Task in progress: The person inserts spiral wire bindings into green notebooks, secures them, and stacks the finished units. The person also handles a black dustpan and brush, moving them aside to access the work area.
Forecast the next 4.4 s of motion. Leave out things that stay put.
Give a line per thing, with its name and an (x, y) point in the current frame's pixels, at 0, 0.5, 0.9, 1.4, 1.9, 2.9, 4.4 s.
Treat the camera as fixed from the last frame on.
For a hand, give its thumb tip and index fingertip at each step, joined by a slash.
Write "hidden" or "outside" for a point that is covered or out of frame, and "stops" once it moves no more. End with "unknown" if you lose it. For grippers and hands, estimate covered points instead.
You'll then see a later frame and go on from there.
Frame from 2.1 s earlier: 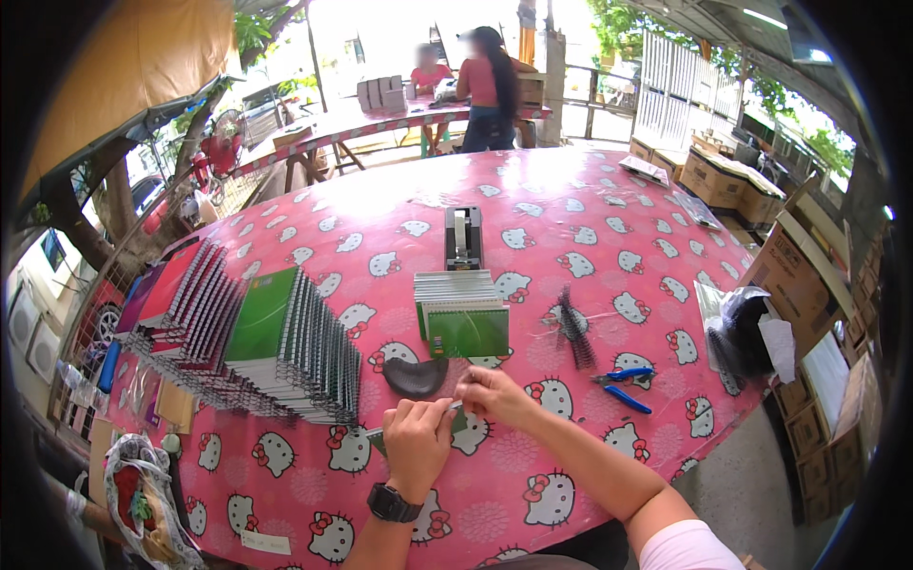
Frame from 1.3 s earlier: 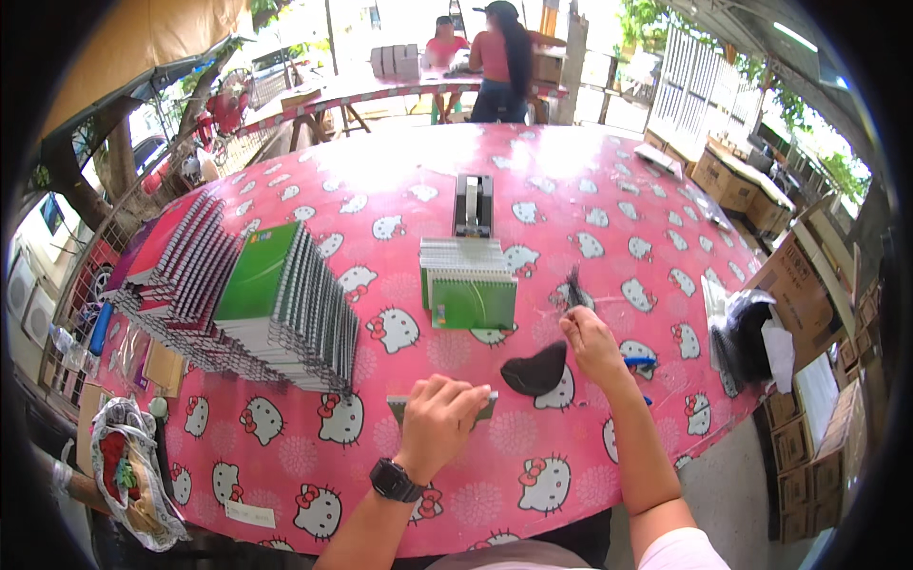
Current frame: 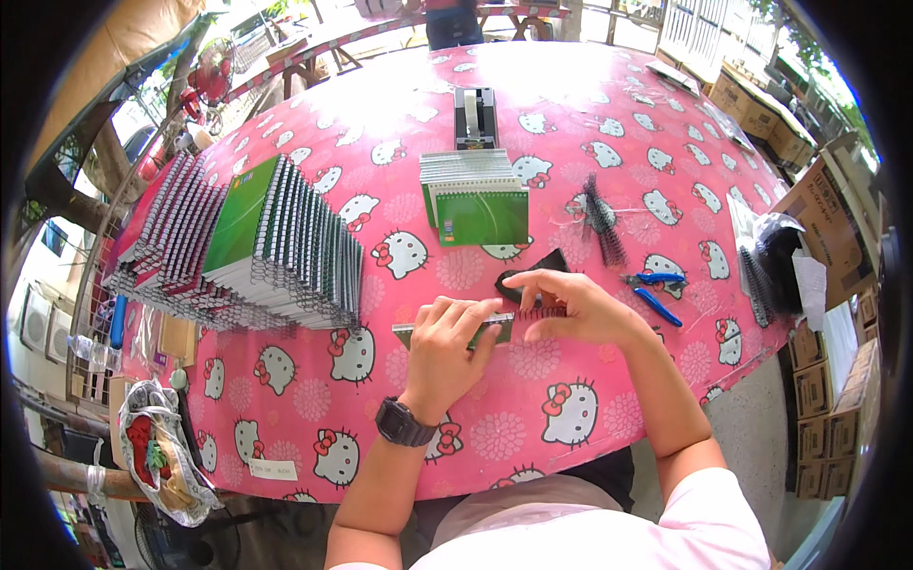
green notebook: (452, 332) (450, 346) (472, 335) (478, 336) (493, 329) (511, 334) (522, 343)
curved black rubber pad: (534, 276) (527, 284) (539, 326) (534, 327) (544, 303) (521, 295) (565, 266)
black spiral binding coil: (542, 312) (551, 340) (570, 348) (574, 356) (563, 339) (542, 337) (531, 314)
left hand: (496, 323)/(496, 312) (513, 350)/(500, 332) (501, 344)/(487, 329) (503, 348)/(488, 288) (475, 321)/(460, 293) (469, 307)/(463, 293) (497, 319)/(488, 306)
right hand: (528, 316)/(515, 298) (511, 307)/(549, 252) (566, 316)/(527, 311) (536, 321)/(515, 311) (554, 294)/(522, 303) (545, 276)/(511, 293) (515, 321)/(517, 299)

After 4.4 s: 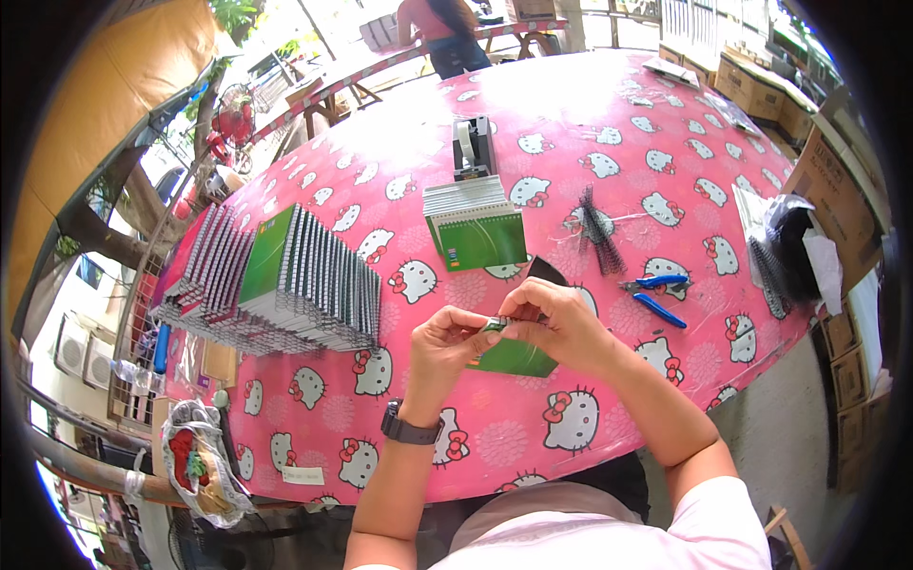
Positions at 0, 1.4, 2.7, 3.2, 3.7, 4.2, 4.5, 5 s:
green notebook: (514, 353) (509, 357) (266, 258) stops
green notebook: (482, 241) (482, 241) (482, 241) (483, 237) (460, 273) (455, 325) (447, 336) (464, 339)
curved black rubber pad: (546, 276) (546, 276) (533, 302) (536, 290) stops
black spiral binding coil: (516, 326) (497, 334) (289, 247) stops
black spiral binding coil: hidden hidden hidden hidden (612, 236) (536, 276) (504, 325) (536, 316)
left hand: (491, 333)/(483, 322) (494, 328)/(482, 320) (336, 273)/(322, 255) (486, 228)/(484, 202) (444, 280)/(441, 264) (469, 323)/(466, 313) (472, 326)/(470, 315) (496, 333)/(499, 316)
right hand: (505, 333)/(506, 314) (501, 336)/(503, 317) (532, 297)/(528, 283) (596, 252)/(612, 231) (622, 242)/(626, 234) (536, 299)/(534, 261) (485, 335)/(491, 290) (532, 317)/(520, 309)

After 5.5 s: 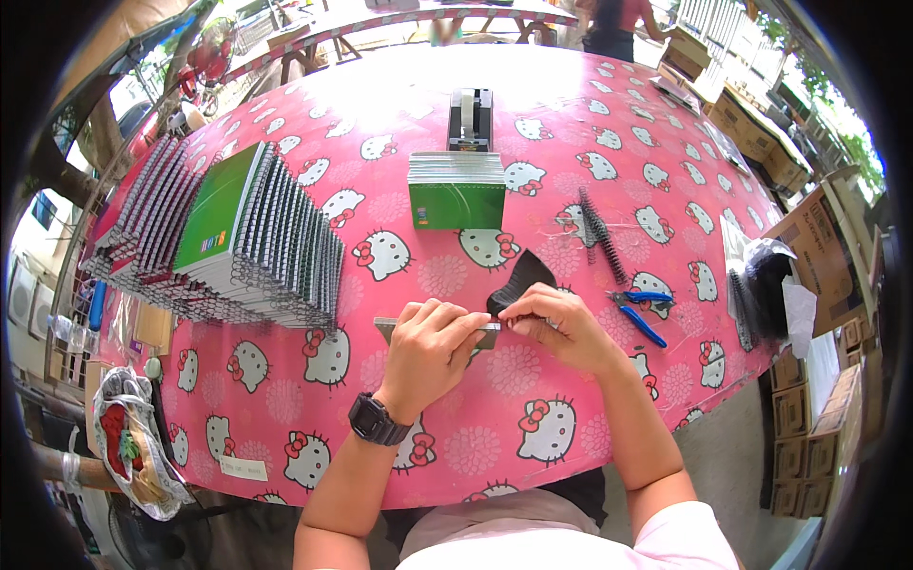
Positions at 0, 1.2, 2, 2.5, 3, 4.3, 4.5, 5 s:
green notebook: (438, 332) (461, 341) (459, 342) (464, 345) (477, 340) (497, 352) (500, 356) (502, 362)
curved black rubber pad: (524, 281) (517, 326) (509, 335) (508, 321) (497, 320) (531, 278) stops
black spiral binding coil: (528, 322) (556, 370) (549, 366) (529, 366) (523, 350) (513, 324) (513, 328) (508, 332)
left hand: (477, 332)/(482, 319) (482, 353)/(468, 337) (477, 355)/(470, 285) (430, 329)/(428, 306) (435, 318)/(436, 300) (477, 321)/(474, 307) (476, 325)/(474, 309) (482, 332)/(487, 323)
right hand: (511, 339)/(505, 320) (526, 339)/(506, 325) (519, 341)/(488, 327) (529, 334)/(486, 315) (507, 335)/(477, 304) (499, 329)/(502, 308) (495, 336)/(502, 311) (497, 344)/(515, 324)

